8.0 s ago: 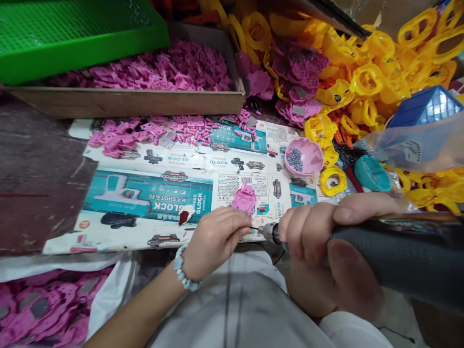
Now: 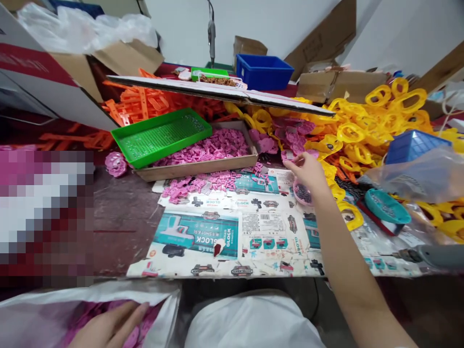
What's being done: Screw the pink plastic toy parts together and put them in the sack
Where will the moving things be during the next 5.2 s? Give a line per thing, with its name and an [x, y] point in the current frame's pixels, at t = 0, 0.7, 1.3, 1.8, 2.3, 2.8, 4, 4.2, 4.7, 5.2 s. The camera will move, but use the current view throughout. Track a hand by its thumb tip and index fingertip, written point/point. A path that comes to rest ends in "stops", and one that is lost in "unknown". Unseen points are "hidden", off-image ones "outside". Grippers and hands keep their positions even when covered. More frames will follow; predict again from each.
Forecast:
pink plastic toy shell: [293, 159] [210, 232] [206, 229] [211, 240] [215, 241] [217, 248] [223, 257] [227, 256] [229, 251] [230, 250]
small pink plastic clip: hidden hidden hidden hidden hidden hidden [244, 222] [241, 221] [236, 227] [229, 235]
right hand: [285, 161]/[294, 160] [225, 190]/[220, 191] [245, 213]/[241, 214] [240, 200]/[236, 201] [229, 227]/[226, 229] [230, 237]/[226, 243] [251, 226]/[247, 224] [244, 221]/[240, 222] [250, 221]/[244, 223] [240, 238]/[232, 240]

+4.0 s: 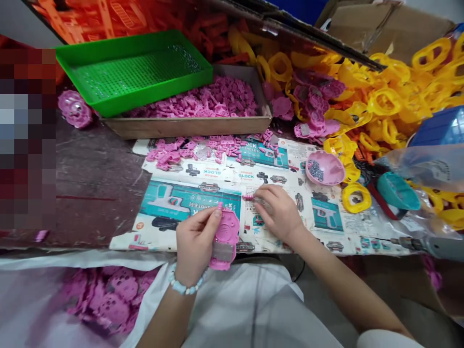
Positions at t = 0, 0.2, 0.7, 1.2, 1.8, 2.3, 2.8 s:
pink plastic toy shell: [225, 237] [229, 235] [232, 230] [234, 230] [239, 235] [240, 236] [240, 238]
small pink plastic clip: [249, 198] [245, 197] [241, 204] [234, 214] [240, 218] [241, 231] [242, 233]
left hand: [220, 211]/[224, 209] [223, 211]/[228, 210] [226, 209]/[230, 205] [227, 212]/[231, 202] [233, 224]/[242, 213] [235, 236]/[242, 227] [236, 240]/[243, 235]
right hand: [256, 203]/[251, 200] [248, 197]/[242, 197] [255, 197]/[248, 199] [247, 218]/[239, 221] [247, 229]/[243, 225] [246, 235]/[243, 232] [247, 239]/[244, 240]

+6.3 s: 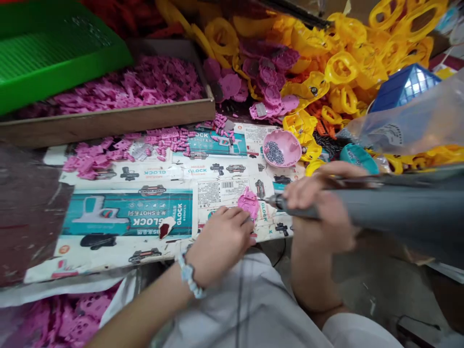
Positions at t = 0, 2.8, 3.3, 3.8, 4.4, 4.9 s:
gray electric screwdriver: [392, 205] [463, 281] [458, 194] [456, 152] stops
pink plastic toy shell: [248, 204] [225, 217] hidden hidden hidden hidden
pink plastic toy shell: hidden hidden hidden hidden [213, 139] [155, 238]
left hand: [252, 231]/[248, 230] [227, 247]/[230, 241] outside [86, 232]/[102, 215] [143, 212]/[191, 201] [132, 221]/[162, 212]
right hand: [349, 201]/[364, 177] [369, 239]/[379, 224] unknown

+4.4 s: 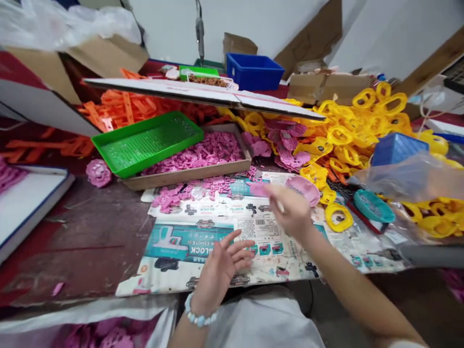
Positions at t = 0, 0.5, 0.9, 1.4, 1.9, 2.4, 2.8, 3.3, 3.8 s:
pink plastic toy shell: [260, 189] [216, 262] [233, 252] [232, 247] [219, 260] [209, 264] [239, 254] [250, 257] [252, 250]
small pink plastic clip: hidden hidden hidden hidden hidden [252, 236] [254, 231] [247, 239] [253, 247]
left hand: [218, 239]/[241, 233] [207, 246]/[216, 241] [229, 238]/[232, 234] [232, 241]/[237, 235] [214, 251]/[218, 250] [204, 247]/[200, 247] [234, 237]/[233, 234] [244, 246]/[246, 235] [247, 254]/[256, 242]
right hand: [273, 200]/[262, 189] [230, 195]/[225, 197] [236, 226]/[233, 228] [234, 236]/[233, 238] [193, 200]/[190, 202] [254, 232]/[252, 236] [259, 236]/[256, 235] [255, 244]/[250, 245] [260, 257]/[256, 248]

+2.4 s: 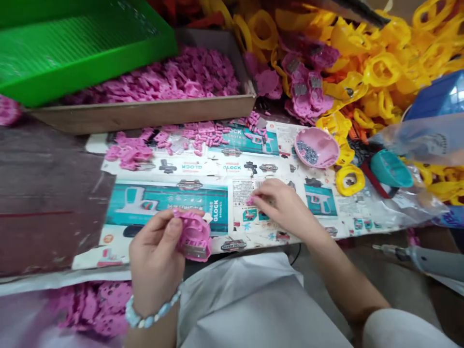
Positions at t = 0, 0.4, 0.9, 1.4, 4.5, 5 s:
gray electric screwdriver: [440, 264] [440, 264] [440, 264] [440, 264] [404, 135] outside
pink plastic toy shell: [193, 237] [235, 221] [251, 226] [255, 219] [273, 206] [274, 207]
small pink plastic clip: [251, 200] [253, 194] [247, 204] [256, 216] hidden hidden
left hand: [183, 217]/[180, 215] [228, 203]/[227, 198] [242, 214]/[243, 199] [246, 223]/[259, 210] [268, 230]/[273, 223] [272, 229]/[269, 229]
right hand: [253, 195]/[250, 200] [261, 200]/[256, 200] [257, 210]/[251, 213] [264, 228]/[261, 219] [303, 158]/[316, 148] [349, 192]/[365, 179]

